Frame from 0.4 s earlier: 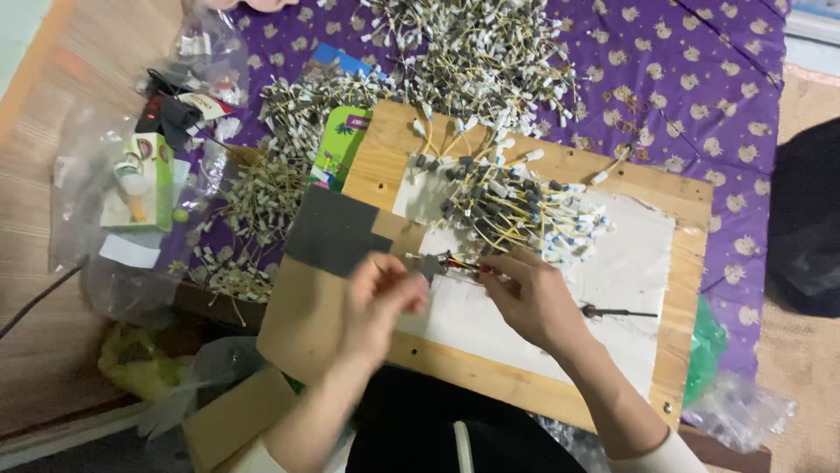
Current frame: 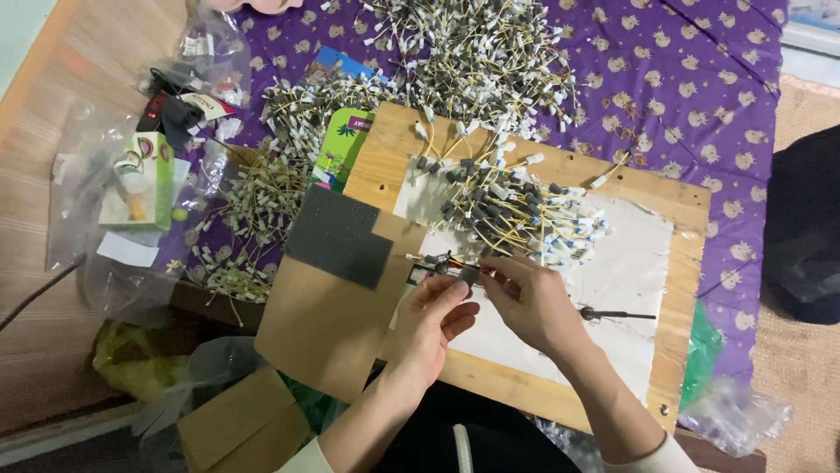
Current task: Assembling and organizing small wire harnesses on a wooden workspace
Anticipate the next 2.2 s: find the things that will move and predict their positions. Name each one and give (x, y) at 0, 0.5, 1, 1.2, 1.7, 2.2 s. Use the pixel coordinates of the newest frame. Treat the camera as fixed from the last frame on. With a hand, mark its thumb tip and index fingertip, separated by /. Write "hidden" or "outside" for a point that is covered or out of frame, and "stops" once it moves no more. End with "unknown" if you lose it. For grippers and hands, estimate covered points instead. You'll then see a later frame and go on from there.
yellow wire harness with white connectors: (462, 267) (463, 264) (463, 264) (462, 264) (472, 269) (467, 285)
left hand: (466, 287)/(458, 285) (464, 282)/(456, 286) (471, 269)/(461, 277) (470, 267)/(464, 285) (431, 245)/(476, 264) (472, 290)/(473, 249)
right hand: (485, 282)/(479, 265) (489, 279)/(479, 263) (484, 283)/(479, 264) (489, 272)/(485, 265) (486, 285)/(487, 277) (495, 295)/(496, 300)

